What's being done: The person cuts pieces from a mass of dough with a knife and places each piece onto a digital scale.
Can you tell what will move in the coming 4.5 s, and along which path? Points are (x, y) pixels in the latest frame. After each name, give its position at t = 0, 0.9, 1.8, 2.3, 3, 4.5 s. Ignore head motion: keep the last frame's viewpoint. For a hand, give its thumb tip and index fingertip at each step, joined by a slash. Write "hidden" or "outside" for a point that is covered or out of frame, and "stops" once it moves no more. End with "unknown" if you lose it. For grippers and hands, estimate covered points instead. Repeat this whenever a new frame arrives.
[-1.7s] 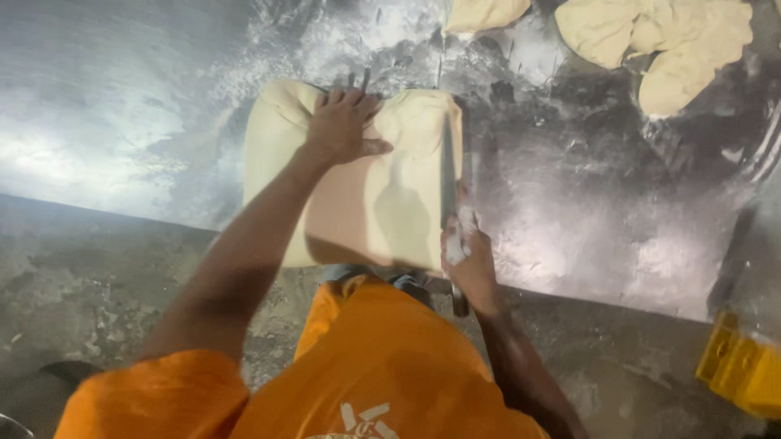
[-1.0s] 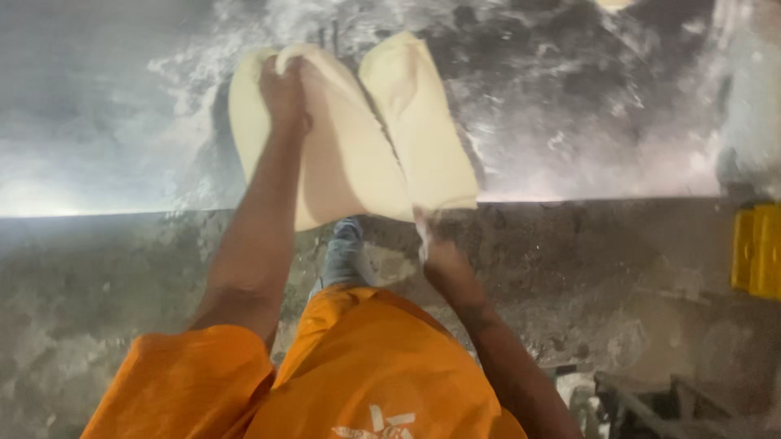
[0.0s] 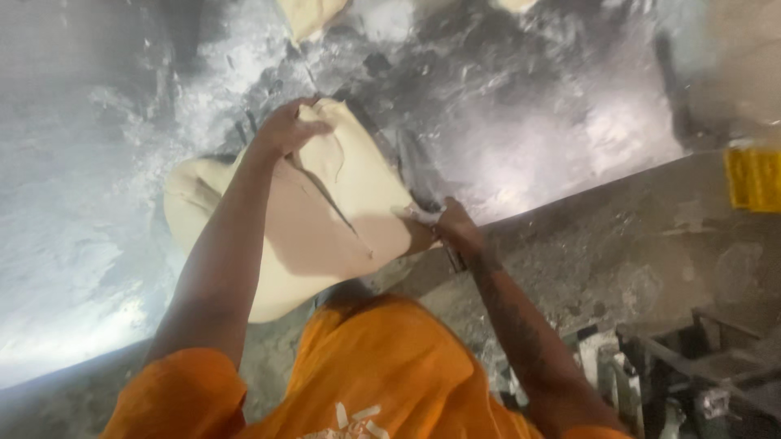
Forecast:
large kitchen knife: (437, 213) outside (520, 130) (360, 140) (244, 132) (267, 76)
large mass of dough: (266, 241) (266, 241) (308, 208) (258, 164) (198, 173) (236, 141)
long wide strip of dough: (360, 180) (471, 79) (580, 24) stops
left hand: (330, 136)/(314, 111) (390, 79)/(380, 70) (287, 122)/(240, 93) (289, 147)/(235, 81) (171, 107)/(139, 105) (251, 190)/(204, 159)
right hand: (411, 210)/(412, 206) (759, 45)/(764, 22) (525, 145)/(516, 164) (378, 174)/(378, 184) (273, 157)/(241, 120) (285, 106)/(265, 56)

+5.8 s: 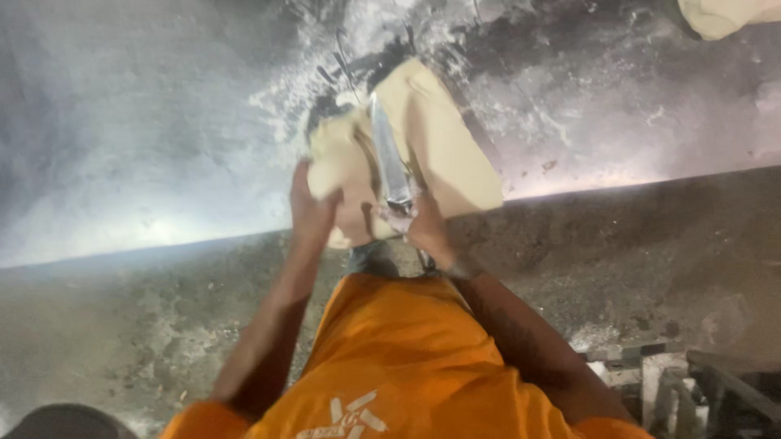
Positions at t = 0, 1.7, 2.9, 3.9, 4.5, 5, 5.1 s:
large kitchen knife: (393, 171) (439, 228) (646, 249) (609, 136) (678, 225) outside outside
large mass of dough: (344, 173) (306, 80) (86, 80) hidden hidden hidden hidden
shorter strip of dough: (442, 140) (442, 140) (321, 191) (721, 124) stops
small lump of dough: hidden hidden hidden (522, 141) (530, 106) outside outside
left hand: (338, 186)/(315, 155) (282, 103)/(252, 95) (293, 200)/(295, 154) (588, 149)/(602, 112) (665, 109)/(650, 52) unknown
right hand: (377, 205)/(394, 171) (460, 271)/(464, 243) (513, 273)/(541, 236) (616, 170)/(618, 144) (681, 268)/(688, 240) outside outside

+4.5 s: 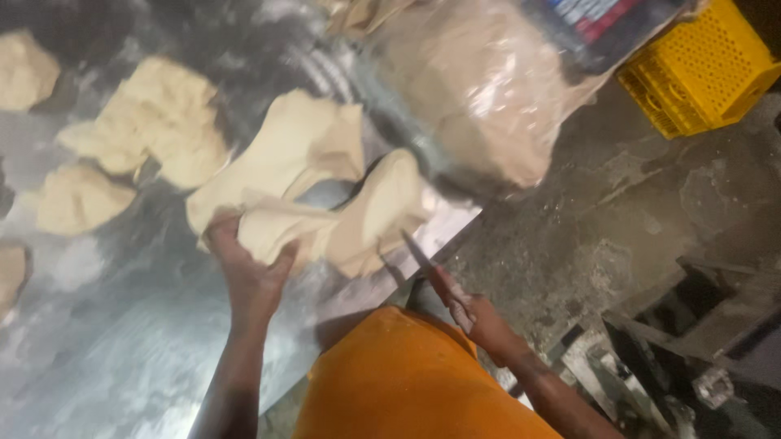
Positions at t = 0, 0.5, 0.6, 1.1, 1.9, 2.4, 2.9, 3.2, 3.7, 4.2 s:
large kitchen knife: (430, 271) (590, 243) (602, 246) (482, 217) (320, 235) (493, 233) (598, 246) (597, 246) (337, 206) (344, 227)
small lump of dough: (275, 232) (567, 14) outside outside stops
right hand: (453, 307)/(444, 277) (587, 259)/(603, 230) (599, 261)/(615, 233) (501, 247)/(495, 211) (348, 257)/(327, 237) (516, 272)/(510, 234) (595, 263)/(607, 237) (596, 258)/(610, 227) (388, 247)/(364, 199) (361, 237)/(337, 213)

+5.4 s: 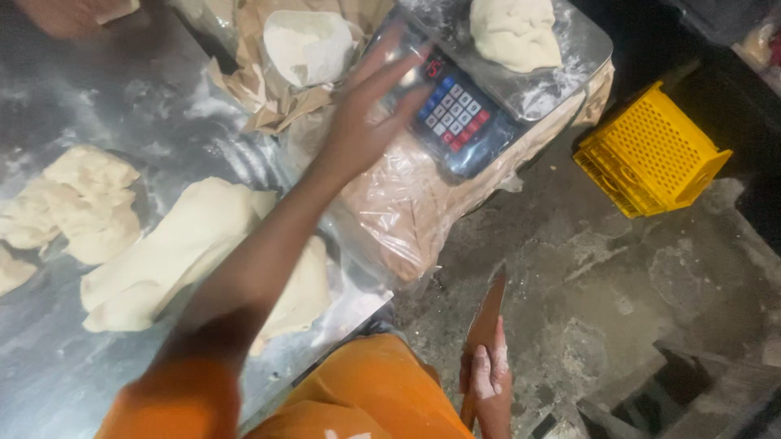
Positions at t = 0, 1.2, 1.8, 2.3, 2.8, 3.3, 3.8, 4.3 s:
large kitchen knife: (484, 329) (369, 268) (510, 121) (459, 259) (442, 251) (501, 310) (393, 253) (390, 284)
left hand: (425, 101)/(423, 53) (304, 234)/(300, 228) (479, 29)/(478, 21) (357, 159)/(353, 154) (338, 238)/(336, 229) (428, 65)/(421, 68) (274, 323)/(263, 312) (276, 312)/(263, 292)
right hand: (482, 351)/(500, 319) (381, 299)/(383, 252) (513, 148)/(536, 101) (462, 281)/(471, 241) (434, 300)/(461, 251) (496, 337)/(523, 302) (396, 286)/(410, 238) (393, 321)/(406, 276)

